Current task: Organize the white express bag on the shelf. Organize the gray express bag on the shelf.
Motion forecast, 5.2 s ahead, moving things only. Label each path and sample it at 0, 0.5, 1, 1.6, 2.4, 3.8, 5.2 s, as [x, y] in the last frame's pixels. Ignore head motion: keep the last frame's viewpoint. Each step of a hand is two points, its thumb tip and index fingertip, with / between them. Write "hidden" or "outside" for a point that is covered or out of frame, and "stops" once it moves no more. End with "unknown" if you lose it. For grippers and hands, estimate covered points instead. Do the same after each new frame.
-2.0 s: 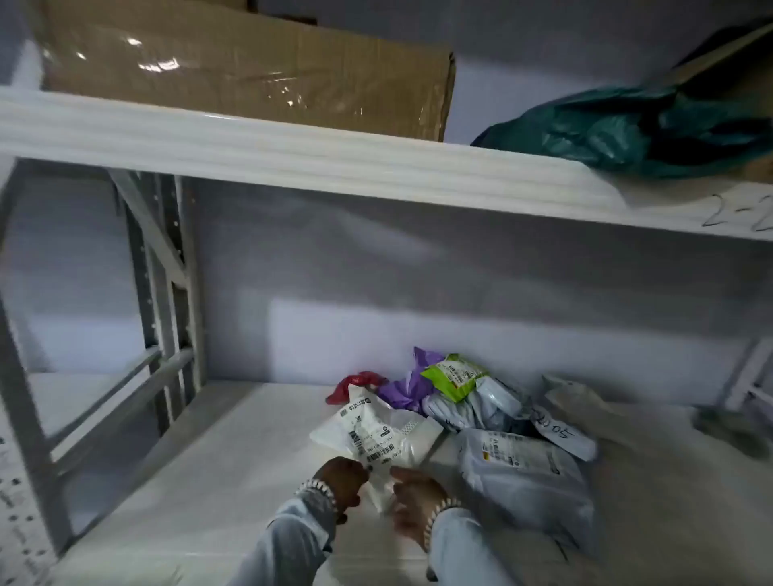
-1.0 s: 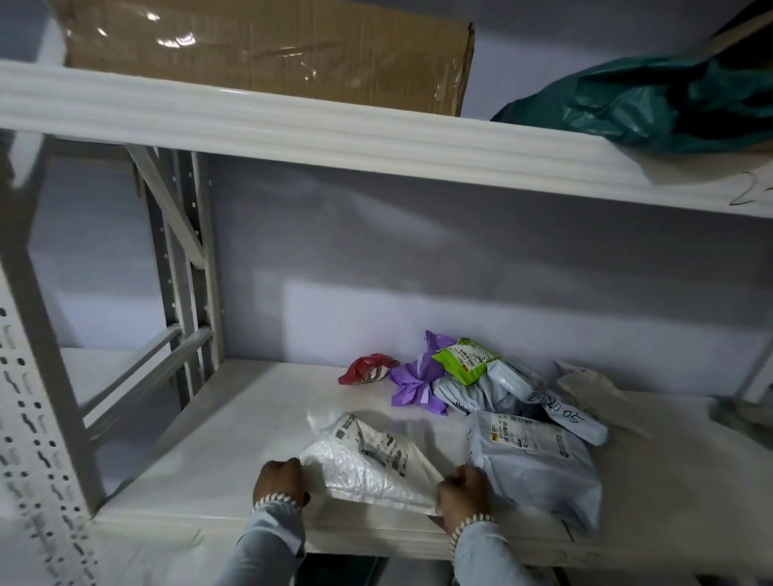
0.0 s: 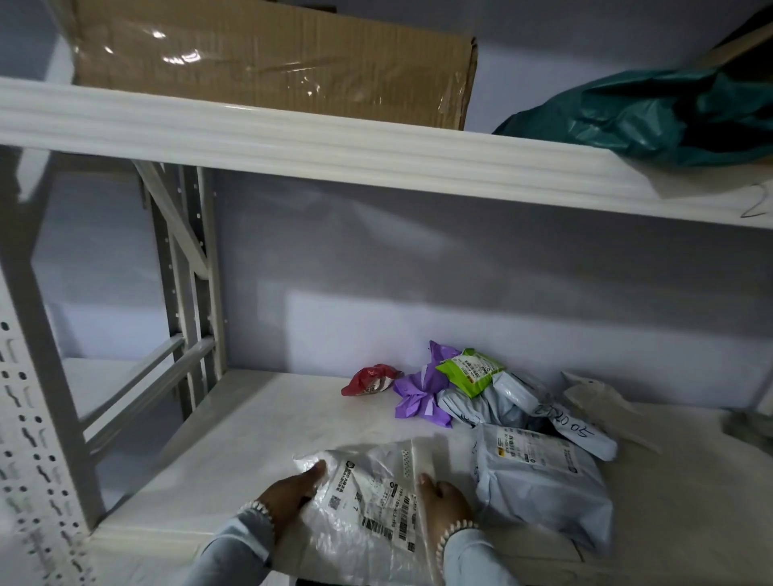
white translucent express bag: [364, 510] [374, 500] [369, 488] [364, 472] [364, 477] [379, 488] [363, 477]
flat gray bag with yellow sticker: [550, 412] [550, 412] [550, 412] [550, 412] [550, 412] [550, 412] [512, 350]
left hand: [333, 470]/[327, 502] [312, 452]/[297, 447] [360, 468]/[348, 437] [361, 483]/[355, 445] [362, 486]/[356, 453] [344, 490]/[338, 453] [438, 395]/[457, 424]
right hand: [421, 475]/[421, 501] [434, 463]/[437, 483] [381, 460]/[387, 431] [370, 485]/[376, 445] [369, 487]/[375, 457] [426, 494]/[415, 478] [558, 368]/[550, 365]

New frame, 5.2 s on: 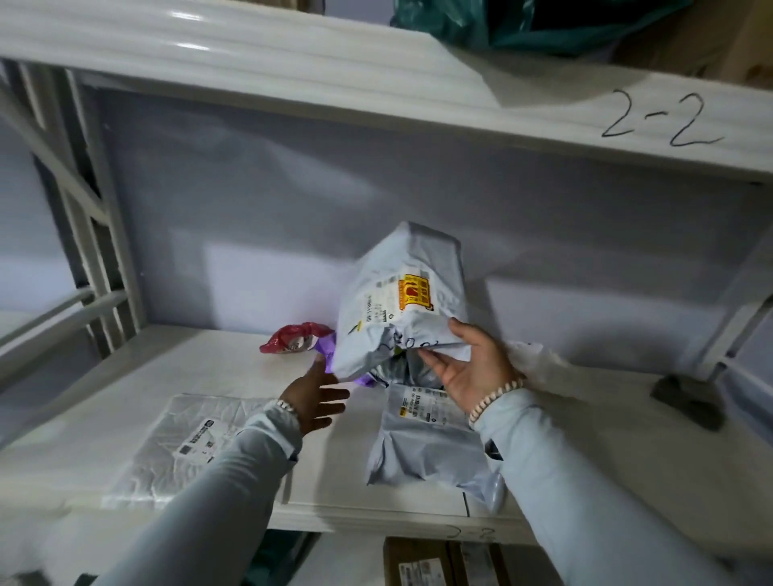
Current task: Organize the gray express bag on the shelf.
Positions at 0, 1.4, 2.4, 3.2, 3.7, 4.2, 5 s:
flat gray bag with yellow sticker: [402, 304] [229, 426] [221, 437] [209, 424] [198, 419] [212, 425] [214, 430]
left hand: [326, 352]/[348, 382] [226, 436]/[225, 391] [227, 432]/[226, 393] [162, 415]/[155, 411] [187, 381]/[184, 402] [176, 397]/[175, 367] [173, 396]/[171, 365]
right hand: [441, 324]/[435, 321] [223, 444]/[222, 402] [228, 406]/[235, 373] [227, 397]/[230, 416] [148, 440]/[193, 386] [184, 413]/[207, 378] [206, 378]/[248, 356]

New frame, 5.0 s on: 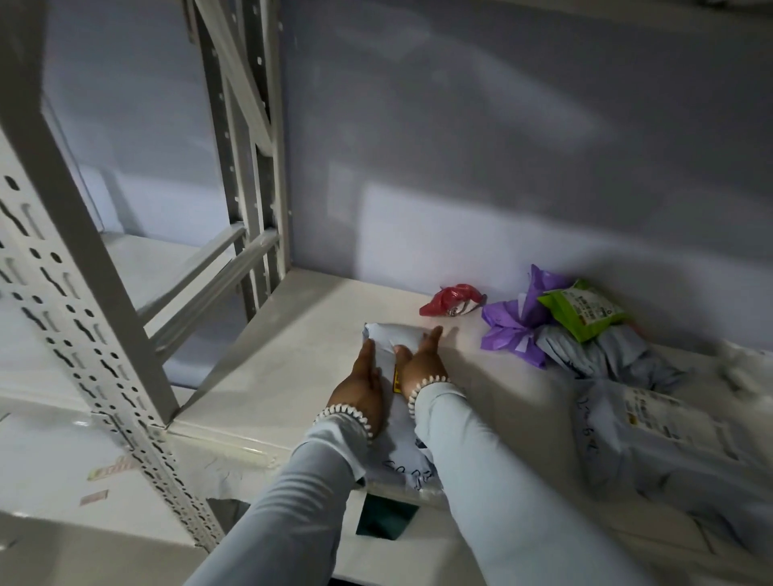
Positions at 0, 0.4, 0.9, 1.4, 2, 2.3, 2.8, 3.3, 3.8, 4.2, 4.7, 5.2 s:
flat gray bag with yellow sticker: [396, 399] [398, 410] [430, 431] [413, 421] [464, 447] stops
boxy gray express parcel: [670, 453] [670, 453] [670, 453] [670, 453] [650, 449] [694, 463] [667, 492] [676, 494] [674, 499] [675, 486] [501, 368] [406, 375]
left hand: [377, 366]/[367, 330] [372, 369]/[354, 346] [423, 335]/[444, 347] [480, 486]/[444, 411] [611, 439]/[577, 403] [673, 503]/[662, 401] [686, 538]/[651, 418] [641, 521]/[612, 406] [648, 549]/[609, 442] [643, 539]/[593, 430] [495, 440]/[410, 334] [415, 412]/[310, 354]
right hand: [398, 346]/[434, 325] [415, 395]/[408, 397] [465, 369]/[404, 402] [461, 426]/[460, 416] [685, 442]/[689, 418] [705, 469]/[694, 432] [670, 542]/[658, 420] [722, 545]/[703, 434] [721, 576]/[729, 451] [718, 553]/[708, 468] [541, 398]/[556, 354] [471, 408]/[469, 368]

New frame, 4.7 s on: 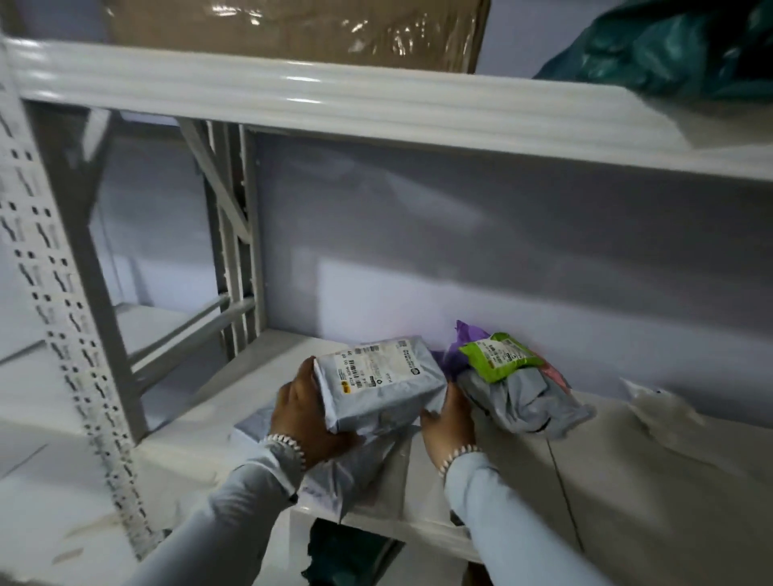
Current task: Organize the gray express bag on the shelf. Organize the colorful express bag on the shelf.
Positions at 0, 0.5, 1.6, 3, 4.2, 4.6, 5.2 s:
boxy gray express parcel: [378, 384] [307, 391] [286, 400] stops
crumpled gray express bag: [525, 399] [525, 399] [534, 408] [512, 460] [504, 462] [515, 477] [524, 489]
left hand: [365, 438]/[310, 359] [301, 414]/[235, 375] [518, 426]/[520, 445] [515, 445]/[504, 438] [480, 423]/[492, 433] [504, 445]/[505, 456] [493, 444]/[481, 417]
right hand: [419, 413]/[436, 379] [366, 423]/[371, 394] [588, 426]/[564, 407] [630, 411]/[623, 435] [624, 490]/[612, 495] [617, 478]/[613, 498] [604, 474]/[615, 454]

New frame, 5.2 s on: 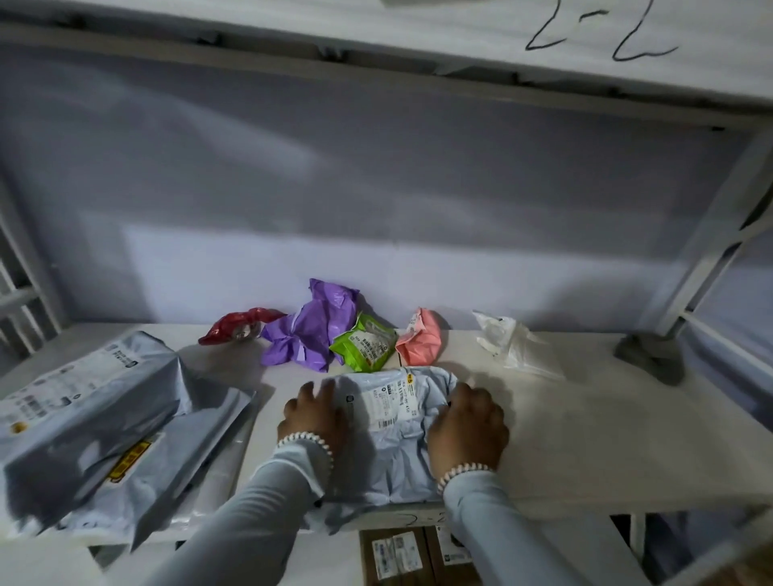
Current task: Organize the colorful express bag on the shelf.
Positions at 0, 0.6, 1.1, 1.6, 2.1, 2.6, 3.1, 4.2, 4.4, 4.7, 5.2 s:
crumpled gray express bag: [386, 441] [387, 446] [384, 447] [387, 447] [384, 450] [374, 449] [307, 449] [269, 435] [260, 433] [232, 435] [232, 435]
lime green express bag: [364, 343] [364, 343] [364, 343] [364, 343] [364, 343] [364, 343] [364, 343] [355, 333] [363, 356] [351, 413] [390, 439]
left hand: [341, 408]/[331, 381] [373, 431]/[366, 393] [347, 419]/[344, 385] [353, 419]/[345, 386] [349, 420]/[344, 388] [340, 426]/[335, 387] [270, 419]/[271, 382] [227, 405]/[223, 369] [233, 393]/[229, 373] [326, 373]/[346, 413] [369, 408]/[370, 429]
right hand: [443, 414]/[455, 392] [373, 433]/[373, 404] [402, 413]/[413, 388] [356, 417]/[354, 389] [399, 423]/[404, 394] [400, 435]/[412, 404] [331, 450]/[347, 442] [381, 379]/[378, 367] [403, 367]/[395, 350] [401, 393]/[388, 382] [428, 416]/[421, 433]

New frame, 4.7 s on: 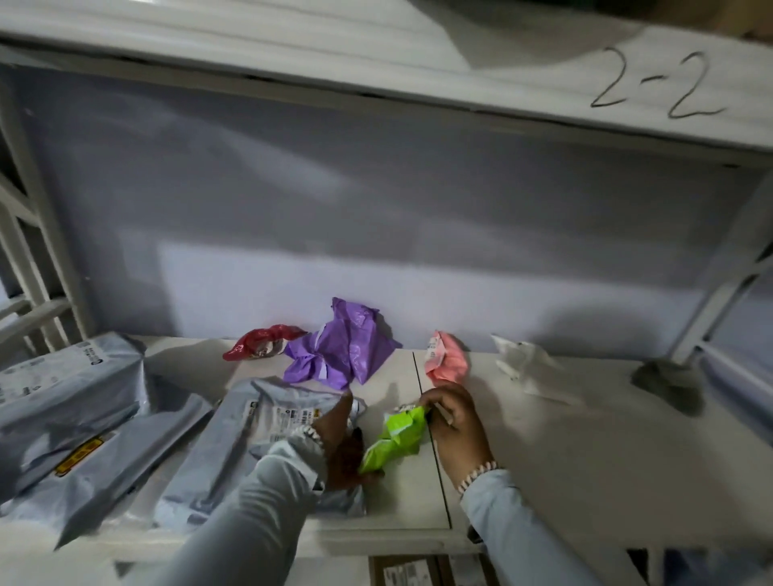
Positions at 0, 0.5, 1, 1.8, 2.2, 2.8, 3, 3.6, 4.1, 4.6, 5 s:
lime green express bag: [396, 437] [424, 459] [432, 476] [427, 464] [431, 463] [422, 433] [344, 406] [321, 416] [318, 426] stops
pink express bag: [446, 359] [446, 359] [446, 359] [446, 359] [446, 359] [446, 359] [446, 359] [430, 373] [440, 444] [441, 424] [442, 443]
left hand: [356, 394]/[375, 436] [400, 431]/[399, 453] [388, 464]/[366, 442] [428, 465]/[419, 433] [440, 464]/[423, 434] [417, 462]/[397, 408] [346, 429]/[314, 383] [351, 415]/[332, 394] [425, 407]/[402, 405] [416, 416]/[427, 424] [420, 426]/[425, 449]
right hand: [432, 417]/[421, 406] [457, 442]/[449, 458] [482, 453]/[478, 438] [436, 459]/[435, 431] [437, 462]/[439, 431] [452, 418]/[449, 409] [447, 401]/[446, 382] [454, 366]/[451, 377] [468, 411]/[463, 414] [484, 422]/[482, 426] [487, 426]/[471, 436]

